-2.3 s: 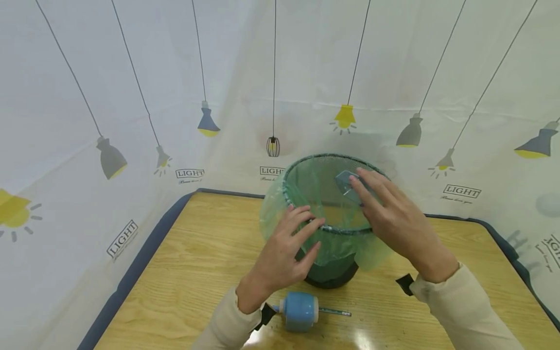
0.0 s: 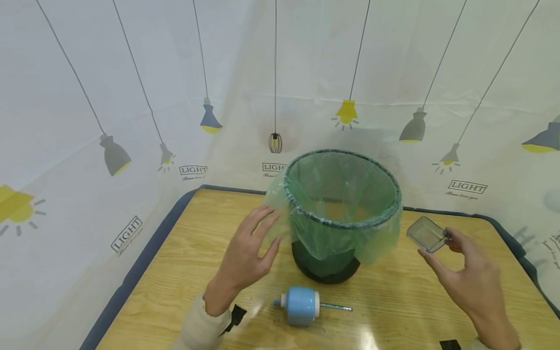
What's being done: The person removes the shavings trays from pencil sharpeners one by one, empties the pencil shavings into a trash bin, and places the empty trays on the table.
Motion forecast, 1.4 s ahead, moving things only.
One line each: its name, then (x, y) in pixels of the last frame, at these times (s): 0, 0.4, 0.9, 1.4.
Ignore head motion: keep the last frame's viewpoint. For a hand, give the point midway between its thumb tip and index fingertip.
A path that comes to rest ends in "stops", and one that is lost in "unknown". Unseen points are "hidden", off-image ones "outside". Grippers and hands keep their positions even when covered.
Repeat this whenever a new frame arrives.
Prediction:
clear gray plastic shavings tray: (428, 234) (406, 256) (384, 276) hidden
left hand: (281, 223) (271, 224) (266, 226) unknown
right hand: (425, 238) (406, 257) (384, 275) unknown

